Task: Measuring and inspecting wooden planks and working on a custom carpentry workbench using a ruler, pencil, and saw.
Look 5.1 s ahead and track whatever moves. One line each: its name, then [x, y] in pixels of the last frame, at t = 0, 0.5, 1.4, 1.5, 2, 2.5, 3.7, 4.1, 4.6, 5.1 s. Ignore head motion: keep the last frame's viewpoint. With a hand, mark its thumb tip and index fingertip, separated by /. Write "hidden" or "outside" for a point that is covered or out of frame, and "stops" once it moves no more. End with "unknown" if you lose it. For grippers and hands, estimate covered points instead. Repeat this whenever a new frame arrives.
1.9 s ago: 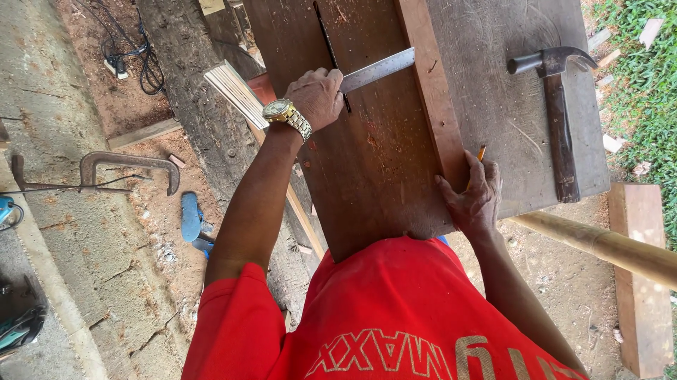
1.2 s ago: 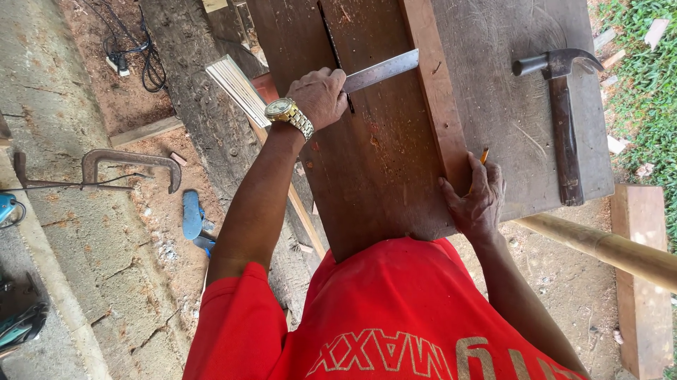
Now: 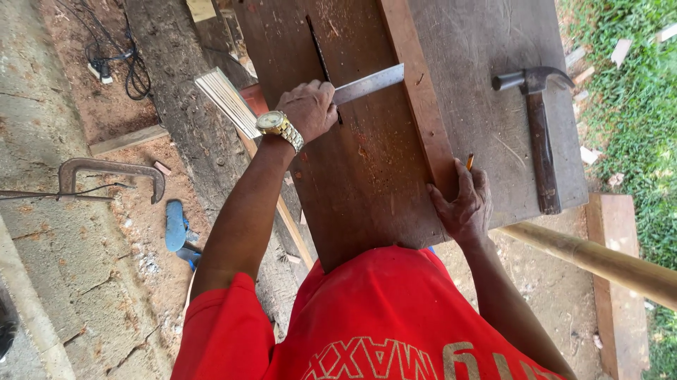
right hand: [432, 189]/[460, 161] [428, 185]/[456, 159] [429, 180]/[457, 156] [429, 178]/[457, 155] [430, 180]/[457, 156] [430, 182]/[456, 159] [429, 182]/[456, 160] [429, 183]/[457, 160] [429, 181]/[457, 158] [431, 176]/[457, 153]

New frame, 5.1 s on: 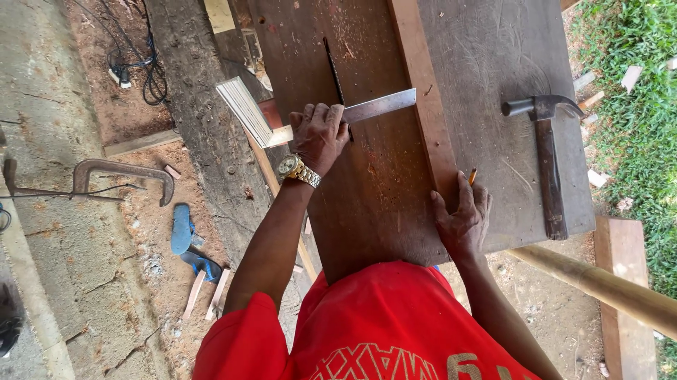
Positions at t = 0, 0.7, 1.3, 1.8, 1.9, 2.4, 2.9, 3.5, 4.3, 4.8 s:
metal try square: [348, 114] [309, 50] [321, 48] [321, 48] [320, 48] [321, 49] [322, 46] [318, 41] [319, 43] [322, 47]
left hand: [344, 123]/[339, 109] [310, 64]/[300, 43] [324, 61]/[315, 39] [325, 64]/[314, 40] [324, 65]/[313, 40] [325, 64]/[316, 42] [324, 63]/[315, 38] [322, 58]/[313, 33] [321, 61]/[312, 36] [324, 64]/[315, 39]

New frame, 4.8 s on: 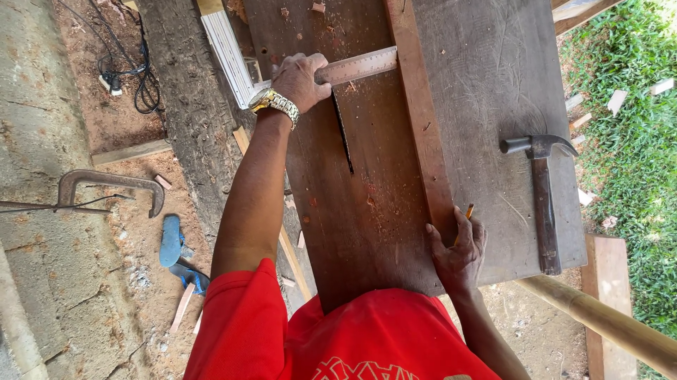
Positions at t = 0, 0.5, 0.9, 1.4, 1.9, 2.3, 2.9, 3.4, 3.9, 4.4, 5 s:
metal try square: [330, 74] [329, 72] [328, 70] [328, 75] [322, 70] [324, 71] [321, 72] [324, 65] [322, 98] [344, 138] [349, 135]
left hand: [330, 90]/[323, 66] [330, 89]/[323, 64] [328, 87]/[322, 63] [325, 91]/[321, 67] [322, 88]/[317, 62] [323, 88]/[317, 62] [323, 87]/[316, 63] [323, 82]/[317, 56] [318, 109]/[314, 96] [342, 147]/[339, 132] [346, 145]/[340, 133]
right hand: [431, 228]/[457, 209] [430, 228]/[457, 207] [429, 227]/[457, 205] [426, 229]/[455, 206] [432, 242]/[458, 219] [430, 244]/[457, 222] [429, 242]/[455, 220] stops

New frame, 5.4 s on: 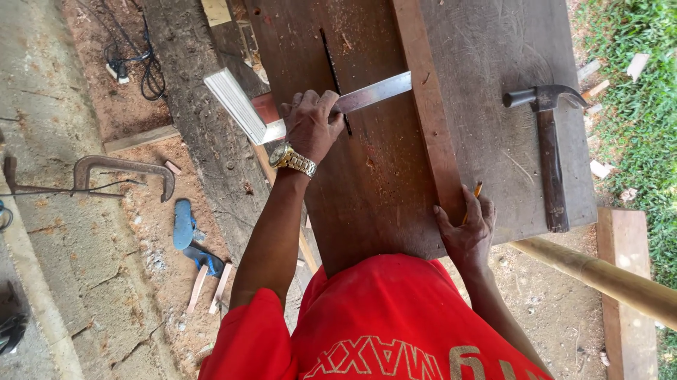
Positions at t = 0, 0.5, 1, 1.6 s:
orange pencil: [477, 191] [480, 193] [481, 185] [489, 173]
right hand: [439, 210]/[465, 187] [438, 211]/[468, 187] [438, 202]/[469, 181] [444, 193]/[475, 170]

